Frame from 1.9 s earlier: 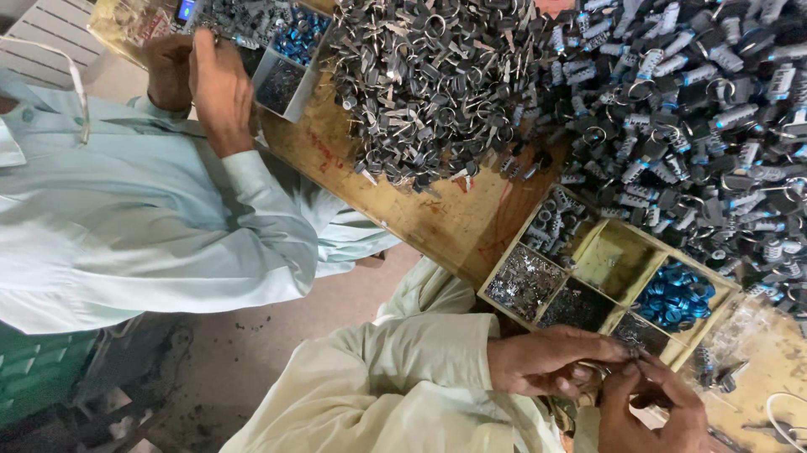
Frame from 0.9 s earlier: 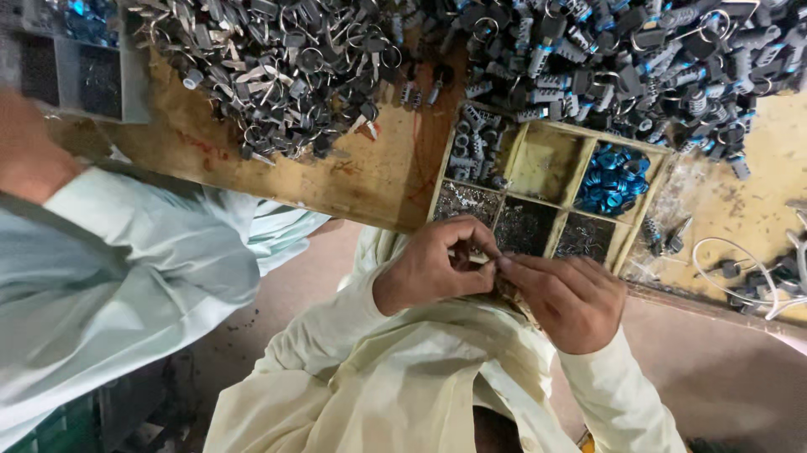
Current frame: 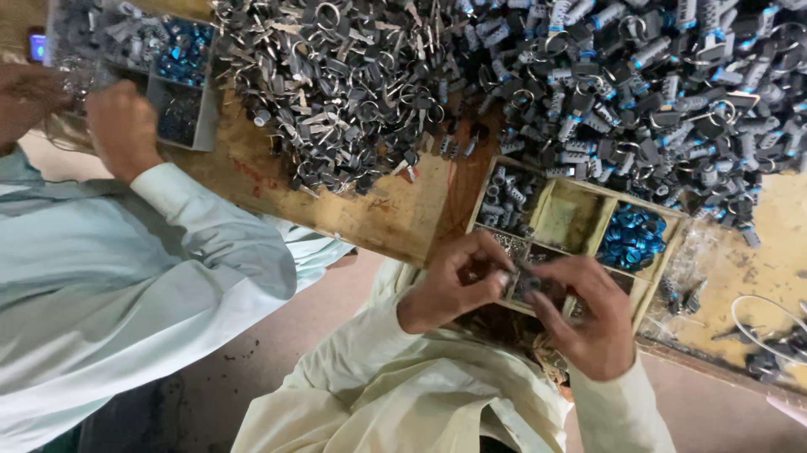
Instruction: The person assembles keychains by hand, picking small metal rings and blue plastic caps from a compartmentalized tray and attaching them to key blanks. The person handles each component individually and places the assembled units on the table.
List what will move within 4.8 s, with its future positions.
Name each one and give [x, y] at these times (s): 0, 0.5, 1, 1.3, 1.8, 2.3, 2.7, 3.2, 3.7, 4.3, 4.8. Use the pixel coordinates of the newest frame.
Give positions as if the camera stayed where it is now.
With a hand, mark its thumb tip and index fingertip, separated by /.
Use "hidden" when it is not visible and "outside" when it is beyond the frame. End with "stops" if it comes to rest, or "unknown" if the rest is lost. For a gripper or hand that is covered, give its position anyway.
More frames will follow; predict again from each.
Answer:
gray lock cylinder: [528, 282] [563, 314] [560, 307] [560, 299] [584, 329] [566, 318] [568, 310] [566, 294] [547, 333] [587, 333] [542, 321]
blue cap: hidden hidden hidden hidden hidden hidden hidden [602, 301] [550, 342] [593, 340] [548, 320]
black-headed key with ring: [691, 301] [691, 301] [691, 301] [691, 301] [691, 301] [691, 301] [691, 301] [691, 301] [691, 301] [696, 340] [573, 332]
key with blue-capped lock cylinder: [672, 296] [672, 296] [672, 296] [672, 296] [672, 296] [672, 296] [672, 296] [672, 296] [672, 296] [689, 317] [633, 314]
small metal lock insert: [511, 276] [553, 309] [552, 304] [552, 299] hidden hidden hidden hidden hidden hidden hidden
left hand: [502, 281]/[502, 270] [546, 312]/[546, 302] [549, 308]/[544, 297] [542, 309]/[535, 293] [563, 337]/[580, 314] [547, 327]/[563, 309] [559, 322]/[575, 294] [559, 308]/[571, 285] [545, 353]/[559, 331] [576, 347]/[589, 330] [540, 325]/[548, 310]
right hand: [535, 294]/[541, 266] [568, 329]/[583, 306] [566, 315]/[576, 299] [571, 311]/[576, 296] [563, 324]/[588, 326] [661, 266]/[685, 263] [658, 298]/[679, 294] [602, 318]/[615, 306] [556, 353]/[553, 345] [694, 329]/[726, 316] [609, 348]/[616, 327]

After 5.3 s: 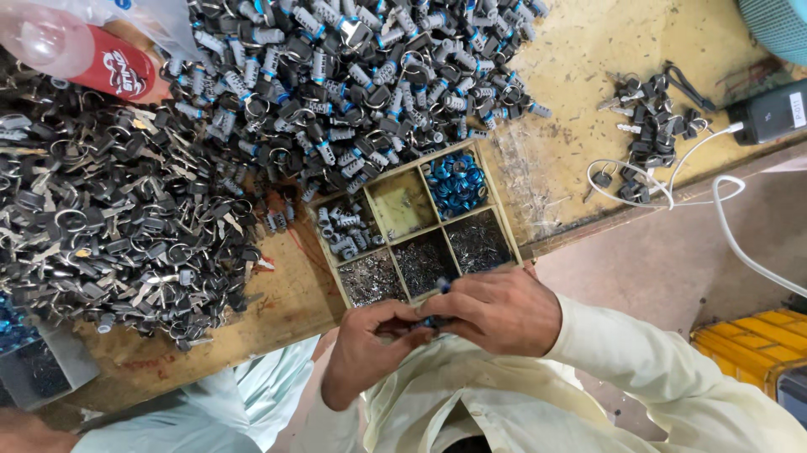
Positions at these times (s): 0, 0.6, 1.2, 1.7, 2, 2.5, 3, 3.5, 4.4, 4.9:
small metal lock insert: hidden hidden hidden hidden [391, 319] [432, 289] [441, 291] [434, 298] [439, 298] [447, 289]
left hand: [426, 339]/[421, 323] [393, 312]/[388, 286] [382, 303]/[373, 292] [388, 311]/[381, 297] [385, 316]/[388, 310] [422, 296]/[426, 284] [428, 301]/[432, 289] [427, 306]/[427, 293] [437, 307]/[433, 293] [440, 296]/[449, 288]
right hand: [447, 333]/[432, 318] [539, 150]/[544, 125] [423, 280]/[424, 267] [428, 287]/[425, 278] [432, 294]/[430, 280] [448, 290]/[446, 284] [454, 293]/[455, 290] [447, 305]/[451, 288] [480, 267]/[480, 258] [459, 303]/[467, 289]

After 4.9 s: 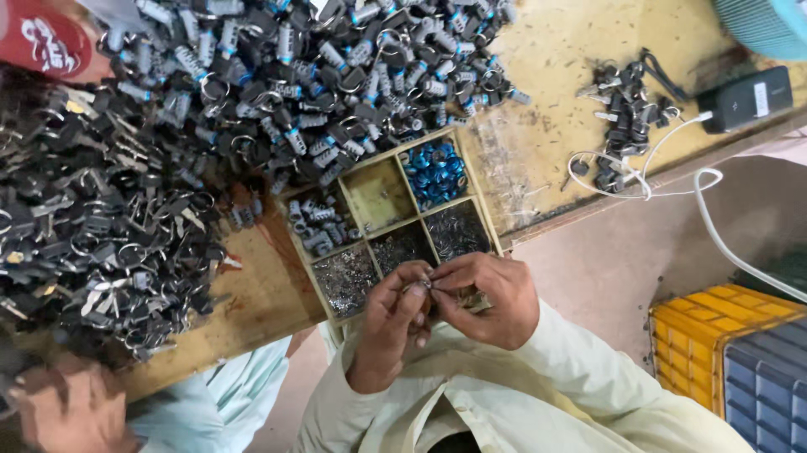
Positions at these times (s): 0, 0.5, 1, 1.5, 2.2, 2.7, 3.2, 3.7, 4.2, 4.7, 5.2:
gray lock cylinder: hidden hidden hidden hidden hidden hidden hidden hidden [387, 270] [407, 301] [391, 305]
small metal lock insert: [425, 281] [408, 279] [394, 288] [406, 276] [399, 273] [395, 283] [376, 307] [331, 333] [357, 295] [388, 306] [386, 307]
left hand: [418, 289]/[427, 278] [403, 286]/[414, 275] [388, 288]/[399, 280] [394, 281]/[409, 276] [390, 282]/[405, 276] [383, 294]/[390, 286] [378, 320]/[368, 308] [332, 337]/[337, 321] [352, 306]/[348, 301] [389, 312]/[375, 308] [392, 318]/[369, 313]
right hand: [439, 296]/[447, 282] [422, 295]/[432, 279] [414, 302]/[412, 288] [416, 283]/[416, 270] [410, 279]/[412, 272] [412, 286]/[415, 279] [397, 308]/[382, 302] [343, 340]/[321, 321] [386, 275]/[387, 258] [413, 302]/[409, 288] [400, 305]/[394, 294]

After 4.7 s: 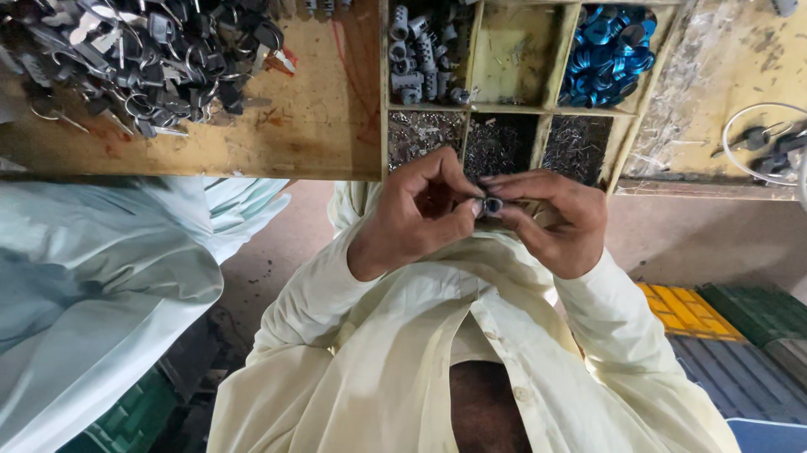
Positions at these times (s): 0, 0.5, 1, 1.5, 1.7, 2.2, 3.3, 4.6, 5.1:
gray lock cylinder: [493, 205] [481, 204] [522, 222] [522, 204] [534, 192] [547, 194] [526, 202] [522, 212] [482, 206]
blue cap: hidden hidden hidden hidden hidden [600, 92] [543, 210] [590, 212] [533, 207]
black-headed key with ring: [753, 138] [753, 138] [753, 138] [753, 138] [753, 138] [753, 138] [753, 138] [742, 135] [570, 198]
left hand: [477, 211]/[464, 199] [473, 218]/[450, 201] [507, 235]/[517, 209] [505, 224]/[520, 192] [519, 219]/[535, 188] [531, 216]/[548, 189] [515, 228]/[528, 200] [519, 216]/[528, 192] [482, 207]/[489, 194]
right hand: [498, 209]/[506, 191] [488, 208]/[497, 194] [513, 214]/[535, 217] [624, 103]/[641, 99] [618, 103]/[640, 95] [609, 100]/[636, 96] [532, 220]/[535, 210] [738, 152]/[795, 125] [556, 212]/[584, 198]

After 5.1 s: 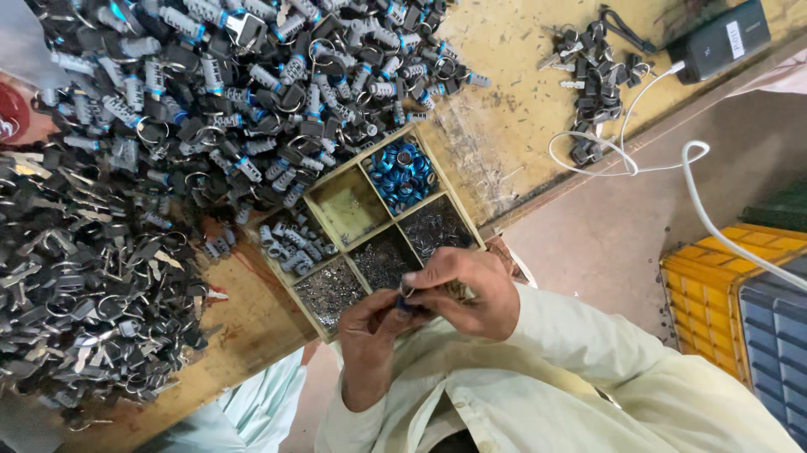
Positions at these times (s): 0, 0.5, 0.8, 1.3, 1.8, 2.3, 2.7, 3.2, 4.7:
blue cap: [403, 303] [416, 288] outside hidden hidden hidden hidden hidden hidden
black-headed key with ring: [409, 289] [422, 279] [512, 6] hidden hidden hidden hidden hidden hidden
small metal lock insert: hidden hidden hidden hidden [366, 307] [402, 291] [407, 294] [398, 299] [410, 296]
left hand: [402, 311]/[406, 298] [405, 317]/[394, 285] [360, 313]/[347, 296] [351, 319]/[339, 312] [363, 323]/[354, 311] [392, 302]/[395, 285] [395, 303]/[397, 287] [394, 309]/[386, 293] [404, 309]/[405, 295]
right hand: [419, 298]/[417, 285] [435, 274]/[428, 254] [472, 159]/[472, 130] [391, 286]/[386, 274] [400, 285]/[394, 278] [421, 287]/[415, 278] [422, 294]/[418, 284] [415, 297]/[408, 289] [435, 254]/[437, 249]

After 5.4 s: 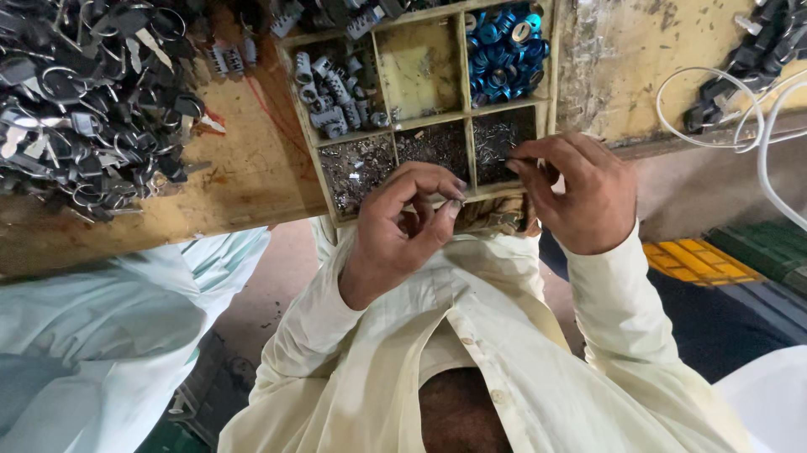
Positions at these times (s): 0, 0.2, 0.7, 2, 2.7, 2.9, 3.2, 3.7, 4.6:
gray lock cylinder: hidden hidden hidden hidden [364, 139] [410, 195] [426, 208] [408, 213] [443, 213]
small metal lock insert: [460, 199] [462, 199] [479, 188] [354, 208] [361, 196] [386, 203] [409, 212] [401, 214] hidden
left hand: [451, 211]/[452, 199] [455, 208]/[457, 198] [465, 195]/[483, 192] [349, 219]/[352, 209] [354, 204]/[354, 193] [373, 212]/[369, 202] [403, 221]/[390, 214] [411, 225]/[384, 213] [437, 233]/[438, 203]
right hand: [517, 166]/[522, 153] [522, 169]/[530, 159] [486, 205]/[507, 199] [348, 148]/[346, 122] [388, 151]/[380, 130] [421, 204]/[423, 171] [441, 211]/[426, 190] [439, 206]/[409, 198] [511, 101]/[523, 90]

